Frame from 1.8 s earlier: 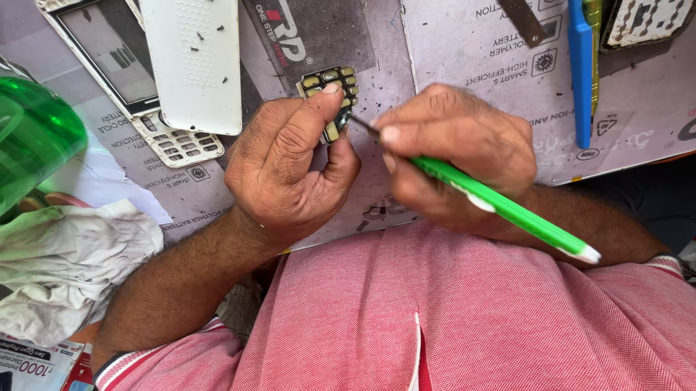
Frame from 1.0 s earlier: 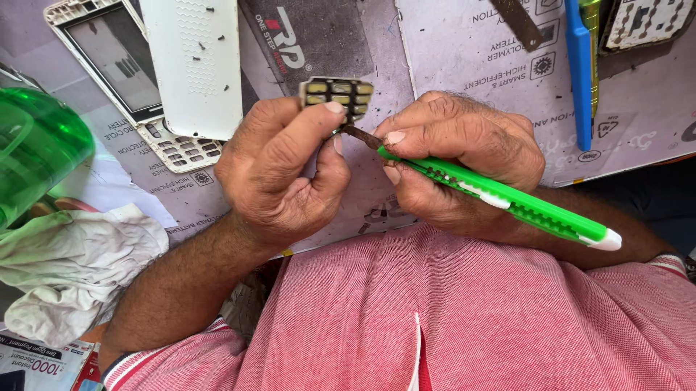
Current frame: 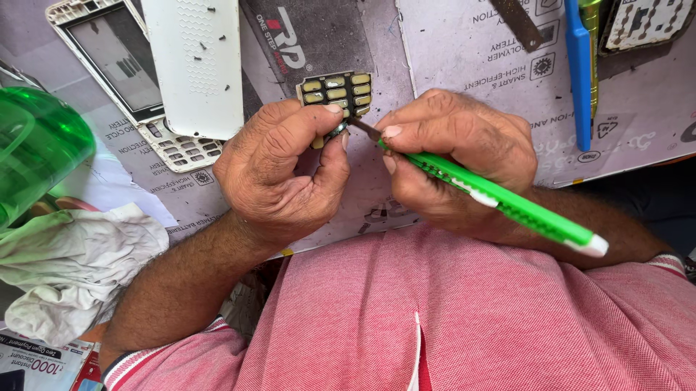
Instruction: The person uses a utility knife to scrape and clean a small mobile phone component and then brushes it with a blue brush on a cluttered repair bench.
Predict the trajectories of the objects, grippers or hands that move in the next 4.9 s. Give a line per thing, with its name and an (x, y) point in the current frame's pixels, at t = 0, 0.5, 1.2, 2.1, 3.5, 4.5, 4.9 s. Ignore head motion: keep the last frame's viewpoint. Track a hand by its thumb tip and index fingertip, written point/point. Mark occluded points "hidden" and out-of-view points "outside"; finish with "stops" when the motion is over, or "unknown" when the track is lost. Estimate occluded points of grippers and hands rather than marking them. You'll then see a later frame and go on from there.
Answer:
green utility knife: (482, 190) (480, 196) (489, 192) (486, 222) (490, 162) (497, 163) (498, 163)
phone keypad with yellowed keys: (333, 105) (333, 105) (332, 108) (325, 135) (337, 152) stops
left hand: (342, 130)/(328, 113) (339, 130)/(324, 112) (343, 134)/(324, 101) (319, 149)/(318, 111) (329, 163)/(347, 128) (334, 161)/(344, 130) (335, 161)/(343, 131)
right hand: (387, 147)/(397, 133) (384, 155)/(396, 142) (392, 151)/(404, 136) (389, 176)/(394, 167) (384, 153)/(369, 147) stops

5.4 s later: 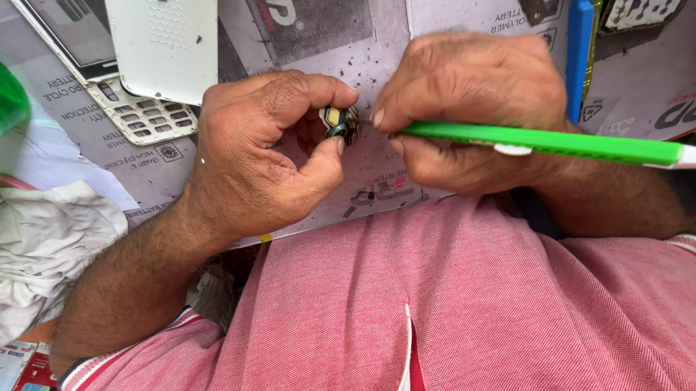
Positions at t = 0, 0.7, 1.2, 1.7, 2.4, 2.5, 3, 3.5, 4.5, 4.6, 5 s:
green utility knife: (524, 139) (545, 139) (480, 137) (475, 136) (475, 144) (488, 136) (485, 93) (475, 82) (454, 177) (461, 177) (478, 171)
phone keypad with yellowed keys: (339, 123) (342, 118) (327, 90) (322, 93) (326, 96) (328, 108) (335, 82) (342, 68) (291, 30) (293, 33) (299, 39)
left hand: (331, 136)/(345, 99) (336, 130)/(341, 84) (333, 111)/(318, 43) (327, 116)/(314, 40) (325, 126)/(318, 56) (318, 140)/(324, 83) (333, 145)/(275, 39) (336, 125)/(303, 90) (299, 80)/(288, 51) (307, 84)/(294, 55) (300, 93)/(300, 64)
right hand: (396, 131)/(386, 121) (423, 129)/(410, 116) (369, 117)/(381, 79) (360, 125)/(369, 96) (378, 131)/(390, 88) (398, 119)/(403, 68) (387, 108)/(421, 54) (382, 100)/(420, 50) (375, 139)/(359, 112) (375, 141)/(363, 115) (373, 113)/(371, 90)

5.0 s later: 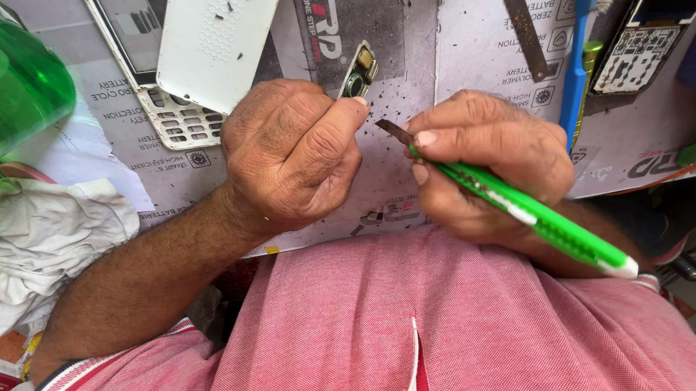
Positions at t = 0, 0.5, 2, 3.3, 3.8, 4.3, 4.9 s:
green utility knife: (507, 200) (467, 194) (459, 200) (472, 193) (474, 198) (522, 146) (520, 122)
phone keypad with yellowed keys: (358, 78) (360, 78) (362, 78) (362, 76) (366, 76) (382, 88) (389, 100)
left hand: (344, 122)/(363, 100) (346, 113)/(358, 102) (351, 112)/(359, 103) (349, 108)/(357, 102) (355, 108)/(362, 101) (356, 122)/(365, 99) (366, 131)/(375, 115)
right hand: (413, 145)/(426, 128) (394, 146)/(413, 140) (386, 138)/(403, 136) (392, 135)/(407, 132) (394, 133)/(411, 131) (436, 126)/(472, 80) (423, 113)/(462, 78)

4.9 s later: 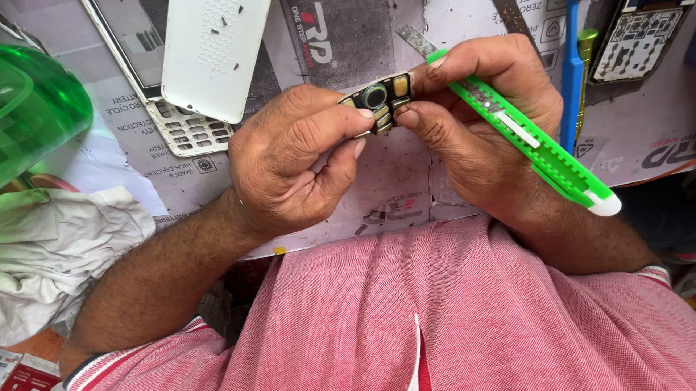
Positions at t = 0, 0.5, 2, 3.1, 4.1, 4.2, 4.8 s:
green utility knife: (508, 119) (449, 197) (458, 189) (499, 122) (486, 122) stops
phone keypad with yellowed keys: (377, 104) (349, 81) (346, 79) (384, 114) stops
left hand: (358, 134)/(362, 118) (343, 118)/(343, 104) (338, 113)/(341, 102) (370, 154)/(372, 126) (371, 150)/(368, 120) stops
right hand: (414, 115)/(447, 80) (392, 157)/(400, 136) (397, 157)/(405, 140) (417, 114)/(453, 79) (412, 113)/(458, 64) (408, 115)/(453, 74) (419, 112)/(462, 68)

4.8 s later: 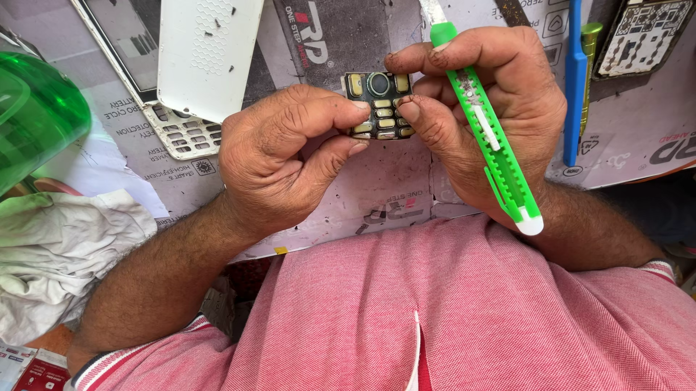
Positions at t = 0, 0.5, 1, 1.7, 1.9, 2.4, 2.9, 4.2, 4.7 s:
green utility knife: (481, 117) (474, 130) (470, 129) (464, 127) (494, 141) (458, 194) (442, 192) stops
phone keypad with yellowed keys: (378, 105) (370, 111) (365, 115) (358, 112) (338, 100) (324, 84) stops
left hand: (364, 141)/(357, 111) (356, 146)/(362, 110) (355, 140)/(358, 115) (363, 143)/(361, 113) (355, 130)/(338, 105) (342, 113)/(330, 90) (351, 116)/(333, 89) (343, 111)/(335, 88) (342, 112)/(337, 89)
right hand: (411, 104)/(454, 57) (409, 117)/(452, 73) (405, 118)/(449, 69) (405, 118)/(445, 69) (445, 137)/(456, 66) (394, 165)/(398, 146) (384, 166)/(402, 142) (389, 155)/(403, 138) (377, 153)/(391, 135)

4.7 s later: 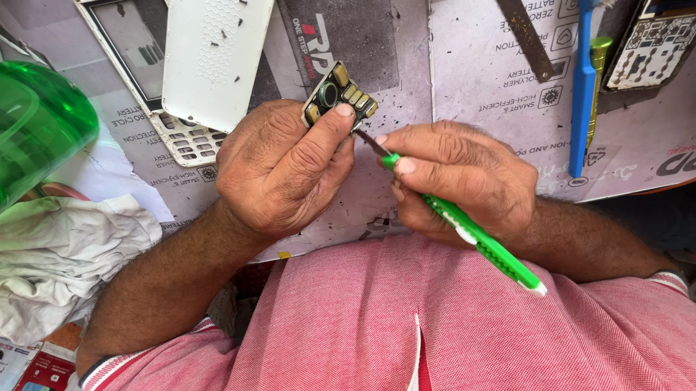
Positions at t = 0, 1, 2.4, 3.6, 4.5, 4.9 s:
green utility knife: (451, 214) (465, 216) (472, 203) (488, 162) (479, 197) (422, 210)
phone keypad with yellowed keys: (340, 102) (347, 116) (352, 162) (353, 139) (344, 124) (334, 105)
left hand: (352, 127)/(349, 108) (358, 135)/(353, 115) (334, 192)/(353, 162) (342, 151)/(333, 127) (335, 130)/(326, 118) (327, 113)/(317, 100)
right hand: (386, 170)/(403, 157) (401, 170)/(424, 159) (412, 195)/(419, 164) (397, 142)/(424, 109) (427, 168)/(442, 121) (377, 170)/(370, 157)

